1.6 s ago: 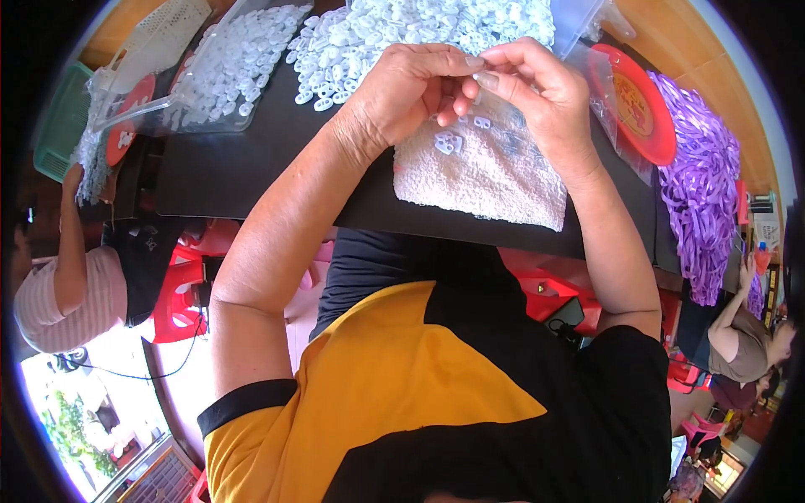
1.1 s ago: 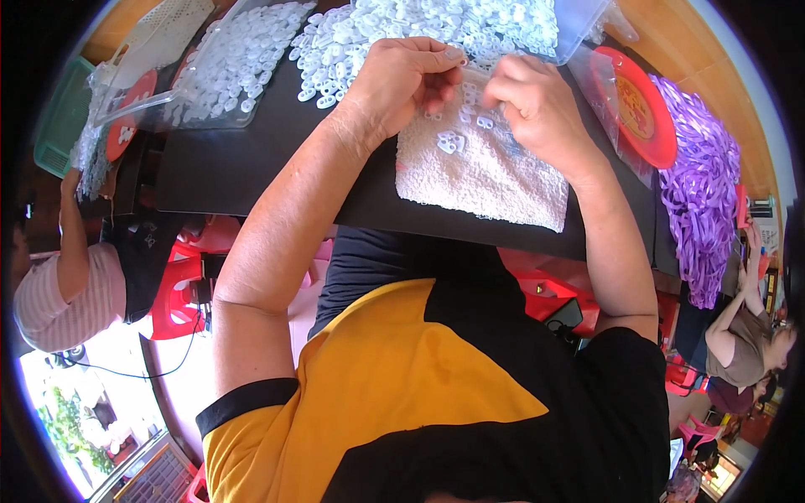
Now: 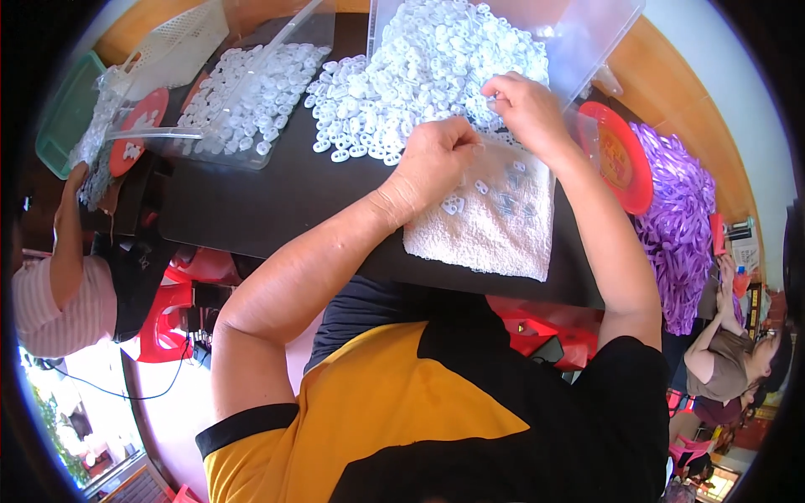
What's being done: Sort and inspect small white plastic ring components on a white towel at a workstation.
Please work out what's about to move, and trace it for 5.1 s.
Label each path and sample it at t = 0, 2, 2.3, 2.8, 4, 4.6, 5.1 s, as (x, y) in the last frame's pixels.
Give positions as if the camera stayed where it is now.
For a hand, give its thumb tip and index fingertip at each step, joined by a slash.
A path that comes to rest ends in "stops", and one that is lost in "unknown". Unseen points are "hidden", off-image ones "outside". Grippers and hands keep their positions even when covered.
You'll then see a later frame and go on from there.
white plastic oval ring: (492, 99) (513, 126) (491, 126) (506, 121) hidden hidden hidden
left hand: (477, 152)/(472, 152) (479, 130)/(477, 133) (478, 123)/(476, 130) (471, 125)/(468, 130) outside/(440, 2) outside (491, 111)/(487, 114)
right hand: (498, 101)/(491, 93) (521, 128)/(514, 129) (501, 123)/(495, 127) (512, 125)/(509, 128) (267, 451)/(190, 402) outside/(253, 491) outside

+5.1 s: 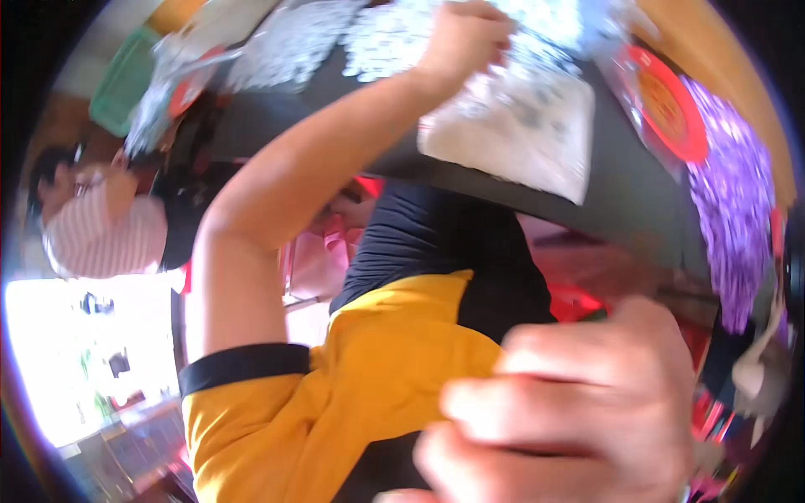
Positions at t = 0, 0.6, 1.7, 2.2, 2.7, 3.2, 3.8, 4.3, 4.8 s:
left hand: (505, 29)/(505, 35) (499, 30)/(503, 43) (508, 37)/(508, 43) (515, 39)/(519, 47) (515, 41)/(520, 49) (518, 44)/(522, 50) (526, 51)/(526, 56) (522, 44)/(523, 54) (525, 44)/(525, 53)
right hand: outside (553, 463)/(553, 428) (581, 130)/(572, 127) (581, 123)/(572, 118) (580, 126)/(574, 117) (592, 112)/(586, 108) (575, 111)/(572, 107) (536, 44)/(541, 47) (545, 49)/(548, 48)

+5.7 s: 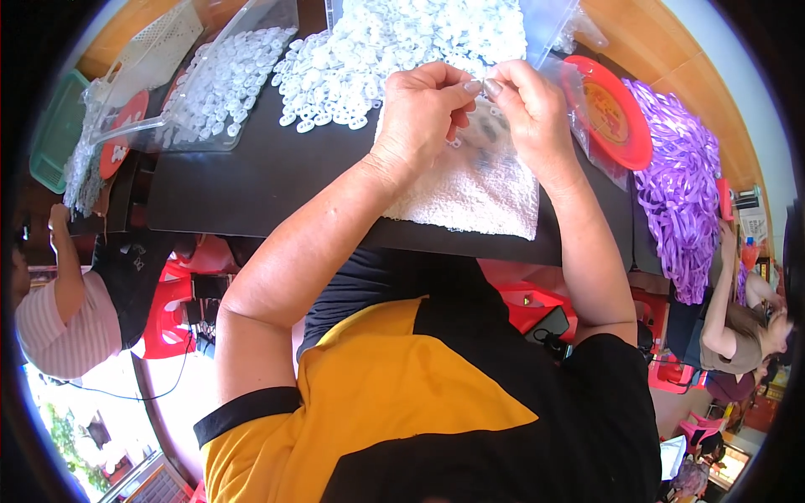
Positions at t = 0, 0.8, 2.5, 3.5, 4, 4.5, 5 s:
left hand: (474, 86)/(474, 91) (473, 92)/(470, 99) (451, 63)/(450, 71) (445, 69)/(446, 77) (438, 60)/(438, 69) (443, 65)/(443, 70) (443, 65)/(442, 71)
right hand: (495, 86)/(497, 80) (489, 91)/(490, 87) (678, 66)/(648, 28) (661, 407)/(658, 401) (465, 188)/(441, 158) (488, 97)/(475, 95) (473, 109)/(474, 102)

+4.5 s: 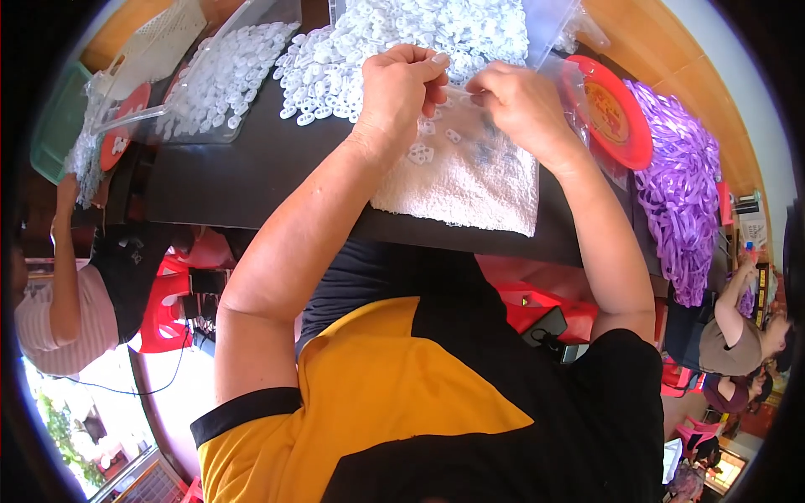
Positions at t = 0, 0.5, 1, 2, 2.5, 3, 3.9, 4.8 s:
white plastic oval ring: hidden hidden hidden hidden (490, 61) (491, 70) (488, 80) (486, 83)
left hand: (445, 60)/(445, 65) (445, 59)/(445, 66) (425, 45)/(436, 49) (425, 48)/(434, 50) (449, 54)/(455, 66) (471, 71)/(472, 80) (476, 81)/(474, 87) (476, 85)/(470, 90)
right hand: (489, 93)/(477, 91) (475, 105)/(476, 98) (421, 96)/(423, 93) (419, 101)/(412, 93) (497, 57)/(488, 63) (503, 68)/(493, 74) (497, 68)/(489, 81) (490, 69)/(489, 86)

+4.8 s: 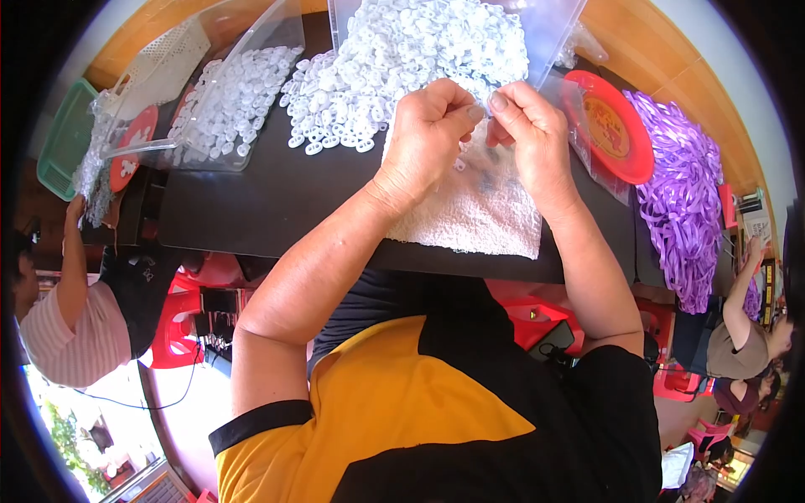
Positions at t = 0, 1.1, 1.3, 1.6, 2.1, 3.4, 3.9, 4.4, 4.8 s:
white plastic oval ring: (487, 109) (519, 104) (557, 151) (553, 165) (552, 168) (518, 156) hidden hidden hidden
left hand: (477, 111)/(472, 116) (462, 96)/(467, 104) (463, 92)/(470, 100) (477, 107)/(481, 116) (486, 115)/(497, 123) (511, 168)/(519, 155) (194, 27)/(189, 15) (492, 130)/(497, 125) (486, 132)/(487, 130)
right hand: (490, 96)/(491, 112) (527, 95)/(527, 118) (559, 148)/(570, 153) (557, 166)/(565, 169) (560, 170)/(565, 170) (529, 152)/(522, 168) (536, 101)/(531, 114) (544, 100)/(537, 119) (542, 101)/(538, 121)

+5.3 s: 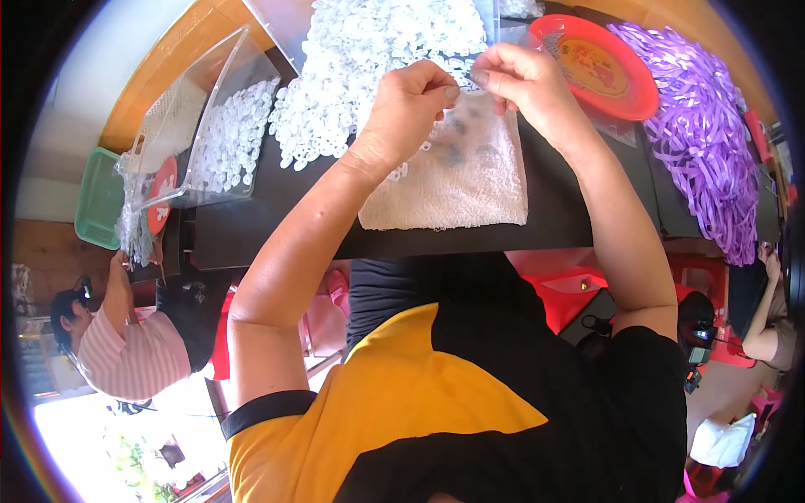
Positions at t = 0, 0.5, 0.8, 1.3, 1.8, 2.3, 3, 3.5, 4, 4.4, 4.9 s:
small white plastic ring piece: (457, 93) (450, 100) (445, 102) (446, 105) (442, 107) (443, 107) (445, 105) (438, 105) (437, 99) (438, 99) hidden
left hand: (452, 93)/(455, 94) (437, 96)/(448, 103) (432, 99)/(438, 94) (436, 101)/(440, 95) (429, 102)/(432, 93) (435, 109)/(438, 96) (435, 102)/(440, 101) (429, 99)/(439, 105) (421, 96)/(433, 100) (424, 96)/(435, 104) (390, 79)/(399, 84)
right hand: (481, 74)/(483, 78) (461, 103)/(463, 97) (456, 108)/(461, 100) (462, 110)/(453, 100) (460, 108)/(448, 98) (454, 111)/(449, 101) (454, 111)/(444, 95) (466, 107)/(462, 94) (506, 136)/(496, 129) (502, 136)/(494, 135) (399, 150)/(400, 149)

